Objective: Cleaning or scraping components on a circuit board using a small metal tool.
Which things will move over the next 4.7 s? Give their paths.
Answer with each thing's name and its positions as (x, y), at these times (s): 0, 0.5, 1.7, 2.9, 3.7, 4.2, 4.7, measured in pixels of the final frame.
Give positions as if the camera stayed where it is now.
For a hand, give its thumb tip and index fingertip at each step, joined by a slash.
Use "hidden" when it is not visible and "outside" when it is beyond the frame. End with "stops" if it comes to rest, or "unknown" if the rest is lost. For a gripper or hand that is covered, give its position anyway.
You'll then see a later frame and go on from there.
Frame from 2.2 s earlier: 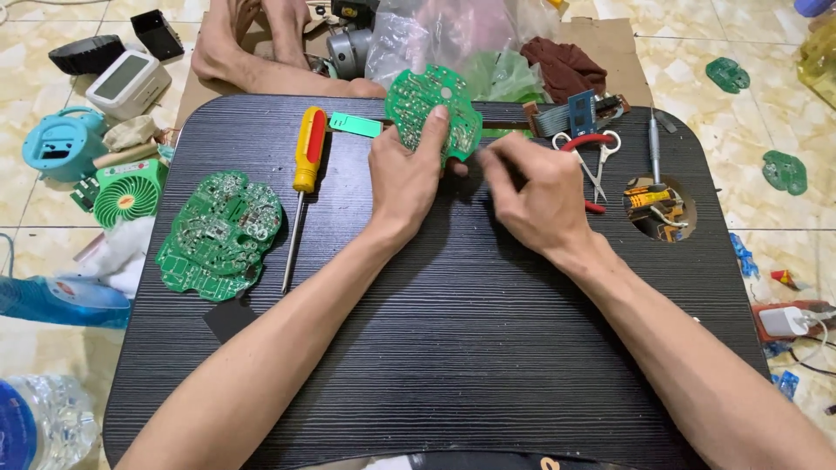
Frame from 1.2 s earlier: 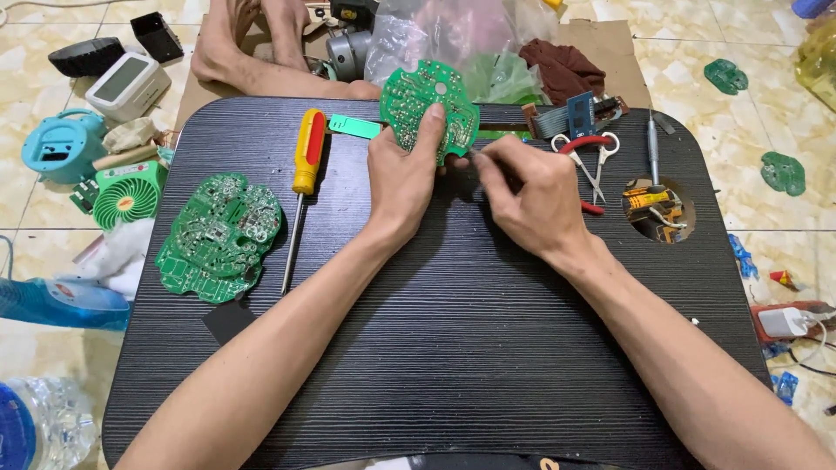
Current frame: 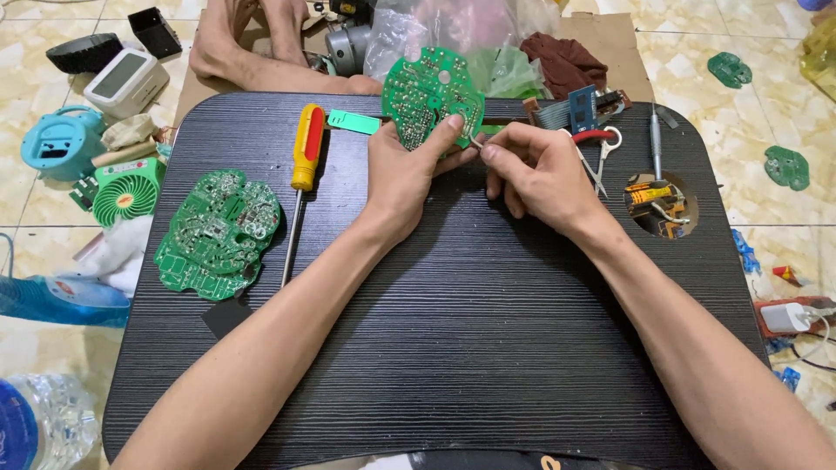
right hand: (489, 153)/(480, 158) (490, 155)/(479, 162) (489, 159)/(476, 171) (489, 151)/(487, 150) (487, 147)/(491, 158) (492, 145)/(495, 147) (482, 151)/(491, 157)

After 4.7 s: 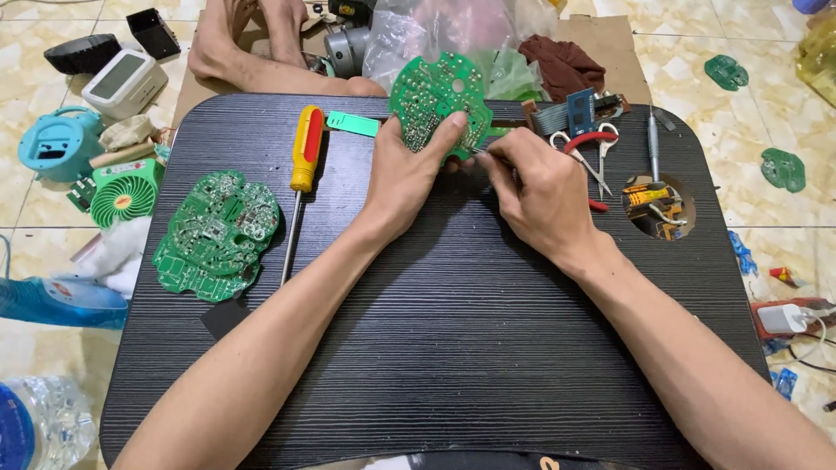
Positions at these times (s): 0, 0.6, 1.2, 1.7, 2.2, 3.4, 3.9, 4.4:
left hand: (471, 112)/(457, 125) (462, 118)/(453, 131) (456, 108)/(445, 122) (455, 104)/(448, 121) (454, 107)/(453, 120) (451, 105)/(453, 121) (464, 110)/(457, 129) (457, 105)/(451, 129)

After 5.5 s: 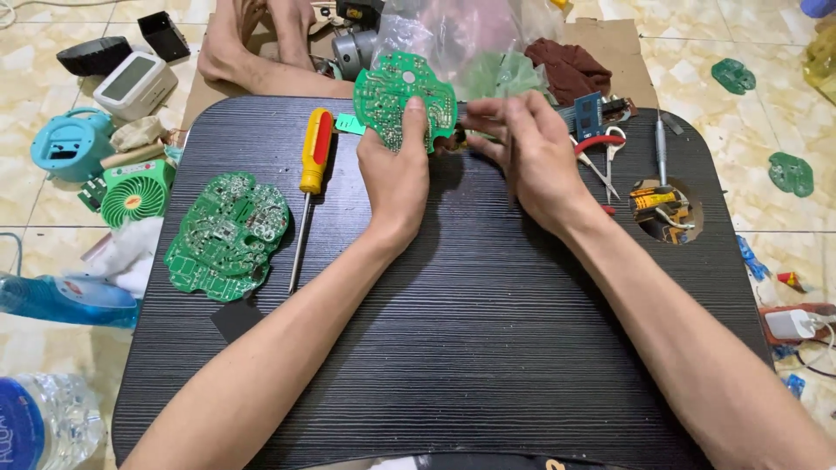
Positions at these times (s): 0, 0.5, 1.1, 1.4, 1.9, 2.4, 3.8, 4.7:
green circuit board: (405, 102) (435, 116) (455, 133) (453, 129) (474, 143) (447, 126) (450, 127) (474, 127)
metal tweezers: hidden (526, 179) (512, 165) (511, 154) (522, 91) (532, 129) (523, 169) (531, 174)
left hand: (417, 94)/(418, 117) (442, 106)/(445, 134) (466, 130)/(454, 132) (460, 121)/(451, 132) (472, 137)/(484, 133) (438, 121)/(446, 125) (469, 122)/(452, 127) (449, 119)/(445, 85)
right hand: (515, 98)/(508, 110) (521, 110)/(510, 126) (500, 130)/(503, 136) (519, 91)/(515, 102) (548, 64)/(498, 79) (555, 87)/(529, 100) (514, 120)/(510, 133) (512, 144)/(508, 140)

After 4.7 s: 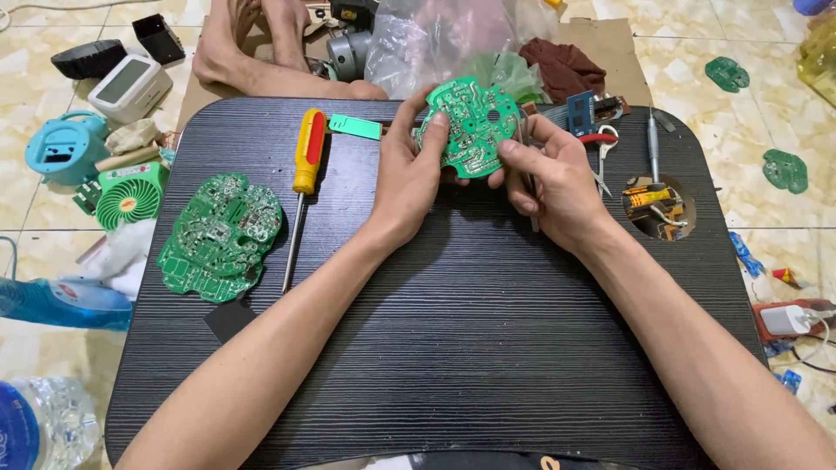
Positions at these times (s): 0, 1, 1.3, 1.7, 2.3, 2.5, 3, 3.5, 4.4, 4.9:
green circuit board: (470, 127) (459, 119) (462, 117) (471, 119) (478, 126) (477, 128) (463, 125) (452, 117) (470, 136) (471, 127)
metal tweezers: (528, 174) (516, 140) (521, 148) (517, 157) (512, 156) (511, 156) (524, 154) (525, 156) stops
left hand: (445, 118)/(441, 85) (466, 128)/(446, 113) (472, 131)/(456, 115) (484, 150)/(462, 110) (482, 153)/(455, 104) (481, 151)/(465, 111) (473, 139)/(435, 91) (443, 116)/(422, 111) (483, 147)/(467, 120) (464, 126)/(461, 117)
right hand: (508, 143)/(505, 139) (507, 136)/(504, 134) (497, 141)/(505, 141) (490, 146)/(505, 152) (499, 146)/(504, 164) (494, 144)/(502, 173) (514, 127)/(510, 155) (505, 138)/(518, 120) (520, 128)/(528, 116) (526, 122)/(529, 115)

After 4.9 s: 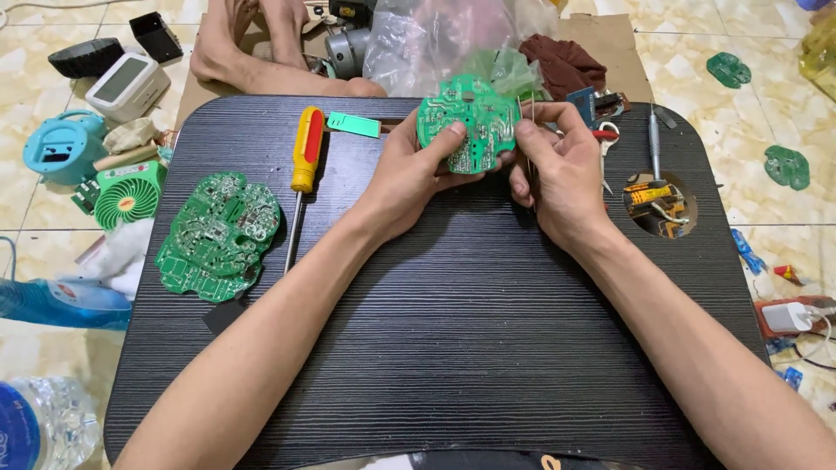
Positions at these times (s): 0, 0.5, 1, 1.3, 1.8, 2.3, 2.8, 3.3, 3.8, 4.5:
green circuit board: (469, 124) (468, 128) (470, 129) (456, 110) (466, 114) (465, 105) (434, 95) (434, 93) (442, 100) (443, 103)
metal tweezers: (529, 154) (538, 147) (543, 143) (523, 153) (530, 150) (530, 148) (496, 161) (495, 158) (503, 166) (514, 153)
left hand: (461, 123)/(458, 114) (467, 123)/(460, 120) (468, 130)/(463, 126) (449, 114)/(450, 105) (464, 119)/(463, 118) (454, 112)/(464, 119) (450, 108)/(437, 109) (451, 112)/(448, 120) (463, 118)/(464, 126) (457, 117)/(453, 114)
right hand: (523, 119)/(527, 112) (532, 112)/(527, 112) (525, 118)/(528, 111) (513, 124)/(509, 124) (512, 125)/(510, 119) (526, 116)/(511, 118) (488, 146)/(483, 148) (488, 143)/(487, 146) (491, 146)/(495, 149) (493, 148)/(500, 148)

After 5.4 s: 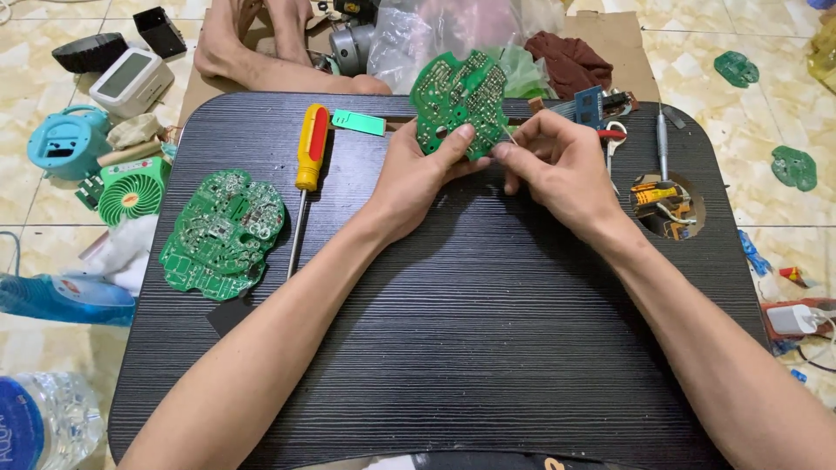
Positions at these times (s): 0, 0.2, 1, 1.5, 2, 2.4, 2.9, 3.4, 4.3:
green circuit board: (460, 104) (465, 108) (474, 121) (458, 112) (441, 107) (444, 103) (448, 101) (455, 110) (459, 114)
metal tweezers: (521, 151) (521, 153) (521, 163) (512, 159) (508, 167) (499, 167) (502, 164) (512, 159) (508, 164)
left hand: (472, 123)/(474, 116) (472, 124)/(471, 120) (471, 119)/(482, 136) (453, 114)/(466, 136) (433, 97)/(451, 119) (439, 96)/(452, 122) (448, 106)/(463, 127) (456, 114)/(467, 131) (455, 116)/(466, 135)
right hand: (497, 148)/(505, 151) (498, 155)/(505, 155) (504, 168)/(509, 168) (490, 155)/(497, 162) (491, 140)/(497, 152) (488, 136)/(488, 149) (484, 135)/(490, 149) (483, 154)/(497, 161) (489, 155)/(499, 168)

